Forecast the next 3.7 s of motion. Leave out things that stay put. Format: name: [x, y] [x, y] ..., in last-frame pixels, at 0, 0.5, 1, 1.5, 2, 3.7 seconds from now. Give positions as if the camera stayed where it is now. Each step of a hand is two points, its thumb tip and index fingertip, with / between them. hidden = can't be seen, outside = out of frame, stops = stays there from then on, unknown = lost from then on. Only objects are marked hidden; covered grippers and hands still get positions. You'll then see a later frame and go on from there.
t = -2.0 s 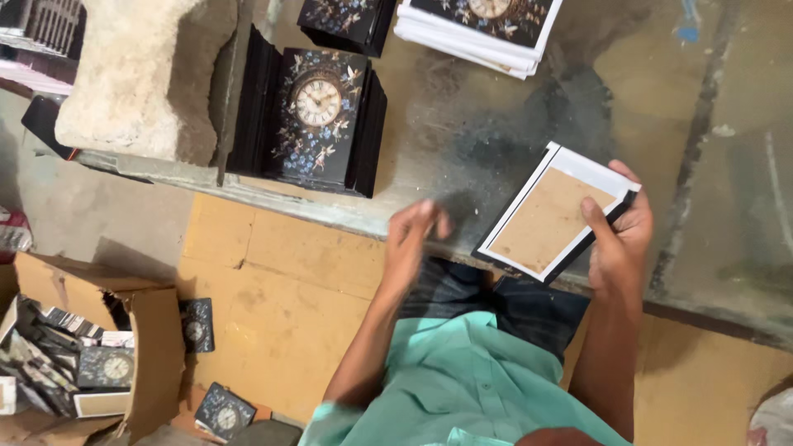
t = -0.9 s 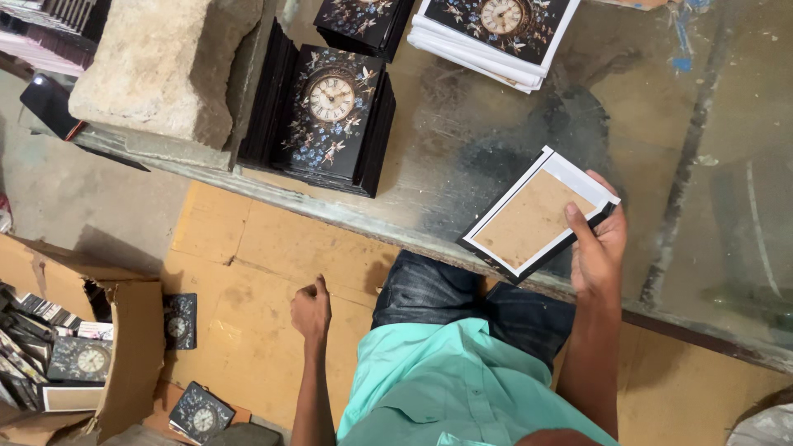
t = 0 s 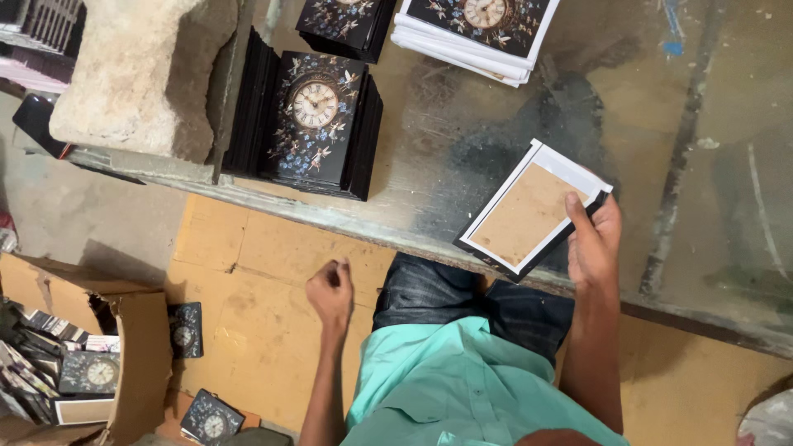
black clock-print cover board: [533, 212] [525, 199] [525, 210] [518, 213] [524, 219] [510, 215]
left hand: [345, 259]/[343, 272] [497, 137]/[511, 139] [509, 141]/[519, 150] [513, 152]/[515, 146] [520, 184]/[538, 135] [586, 162]/[609, 139]
right hand: [571, 195]/[574, 175] [597, 155]/[569, 157] [590, 166]/[569, 173] [568, 172]/[570, 168] [561, 179]/[563, 176] [523, 210]/[606, 157]

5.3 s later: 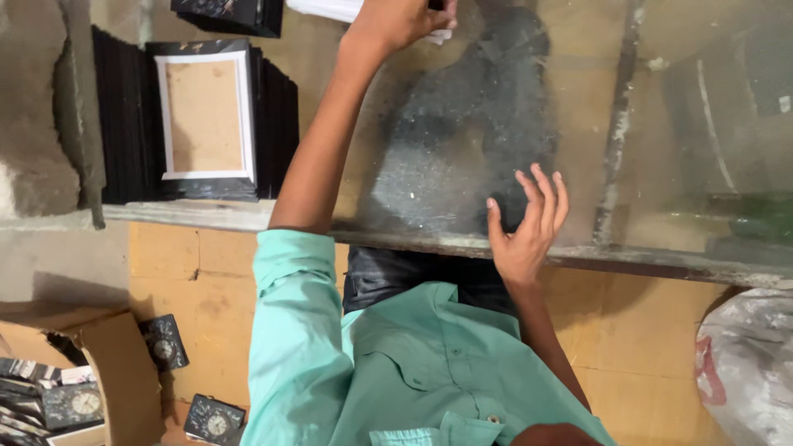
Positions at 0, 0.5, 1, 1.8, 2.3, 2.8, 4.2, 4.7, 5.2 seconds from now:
right hand: [491, 202]/[519, 176] [490, 204]/[513, 180] [492, 201]/[510, 180] [451, 14]/[454, 1] [463, 17]/[473, 6] [457, 24]/[461, 17] [460, 24]/[466, 17] [457, 25]/outside [456, 28]/[466, 9]

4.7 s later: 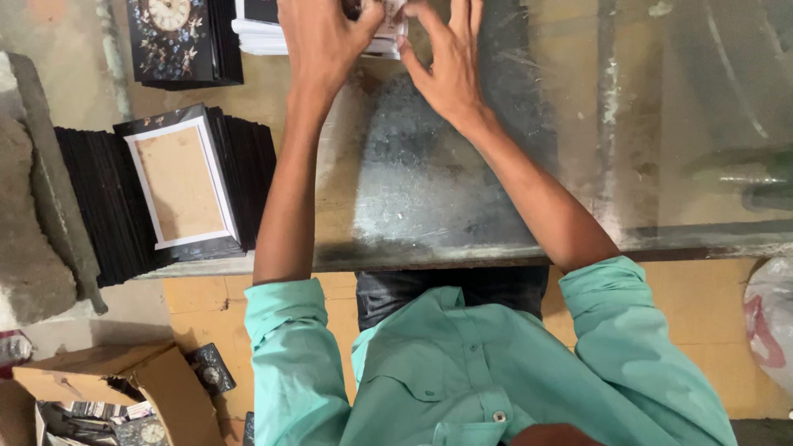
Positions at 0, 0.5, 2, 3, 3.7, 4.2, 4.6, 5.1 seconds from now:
black clock-print cover board: [263, 10] hidden [460, 189] [457, 161] [450, 179] [450, 176] [454, 156] [475, 191]
left hand: outside/[361, 6] outside [430, 182]/[441, 158] [409, 180]/[401, 174] [412, 168]/[428, 131] [411, 169]/[427, 150] [456, 110]/[432, 98] [444, 137]/[462, 146]
right hand: [403, 40]/[410, 14] [403, 43]/[409, 22] [495, 167]/[486, 154] [468, 206]/[480, 162] [489, 149]/[481, 124] [453, 201]/[474, 136] [446, 208]/[510, 118] [516, 140]/[513, 117]

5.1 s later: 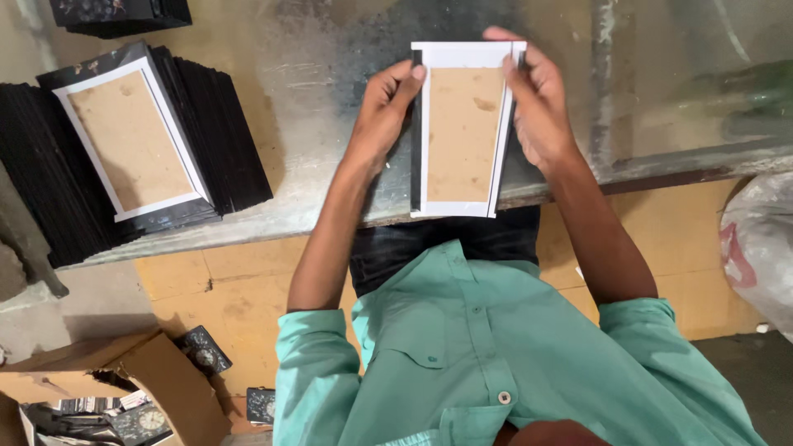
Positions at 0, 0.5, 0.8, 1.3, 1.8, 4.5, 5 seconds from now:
black clock-print cover board: [462, 131] [452, 133] [453, 133] [451, 131] [437, 126] [427, 151] [427, 148]
left hand: [423, 70]/[444, 80] [412, 57]/[429, 62] [427, 63]/[434, 52] [427, 64]/[432, 53] [410, 58]/[410, 36] unknown
right hand: [503, 68]/[499, 42] [506, 43]/[490, 66] [499, 44]/[492, 63] [488, 44]/[479, 64] [482, 74]/[481, 44] [428, 118]/[510, 37] [424, 136]/[504, 46]

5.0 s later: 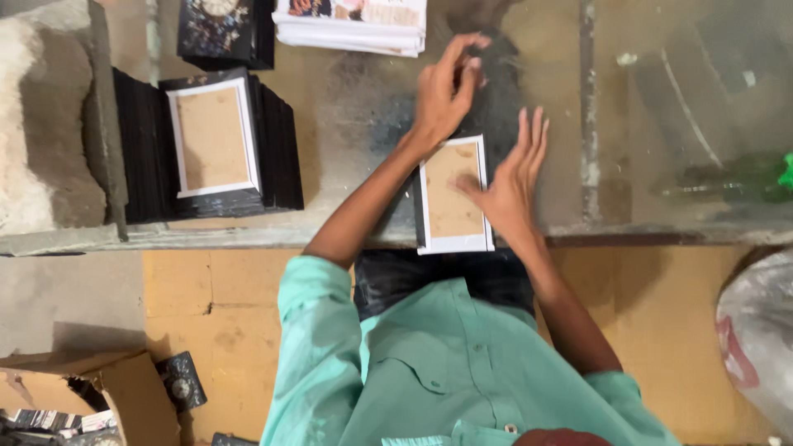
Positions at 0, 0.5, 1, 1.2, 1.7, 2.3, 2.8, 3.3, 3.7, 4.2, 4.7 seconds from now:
black clock-print cover board: [452, 190] [475, 195] [499, 199] [518, 140] [481, 175] [471, 181] [471, 181] [469, 187] [471, 188] [472, 186] [460, 193]
left hand: [479, 76]/[485, 52] [467, 148]/[503, 119] [436, 181]/[446, 158] [438, 185]/[430, 146] [441, 140]/[456, 126] [437, 115]/[467, 126] [435, 126]/[455, 140] [436, 128]/[463, 133] [445, 129]/[454, 160] [453, 158]/[465, 139] [432, 144]/[440, 132]
right hand: [450, 181]/[523, 116] [476, 209]/[506, 164] [520, 202]/[541, 174] [551, 163]/[654, 128] [541, 142]/[525, 141] [518, 137]/[513, 132] [510, 135]/[507, 130] [510, 139]/[507, 133] [510, 140]/[507, 135] [514, 138]/[511, 134] [486, 153]/[486, 140]

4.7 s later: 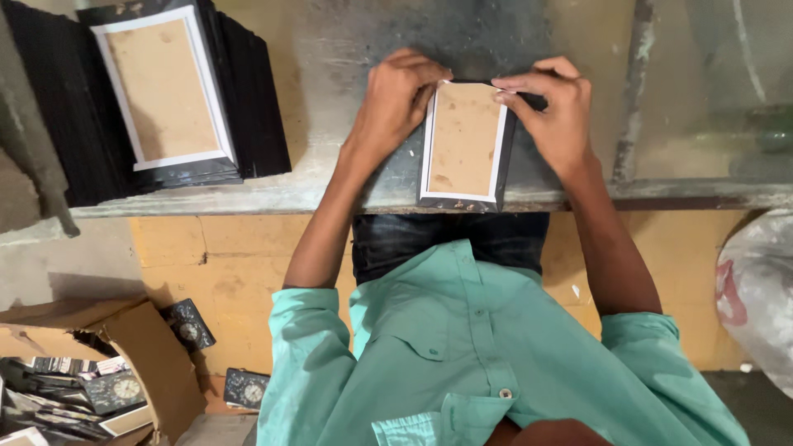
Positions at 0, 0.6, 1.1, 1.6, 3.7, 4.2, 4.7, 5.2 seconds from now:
black clock-print cover board: [466, 141] [467, 151] [457, 144] [446, 149] [148, 50] stops
white floral collage cover board: hidden hidden hidden hidden hidden outside outside [500, 136]
left hand: [439, 80]/[449, 65] [451, 112]/[449, 101] unknown
right hand: [502, 93]/[504, 77] [474, 152]/[487, 86] [464, 155]/[496, 107] [454, 174]/[541, 107] [485, 163]/[495, 143] [484, 162]/[489, 143] [509, 148]/[554, 103] [540, 167]/[536, 134]

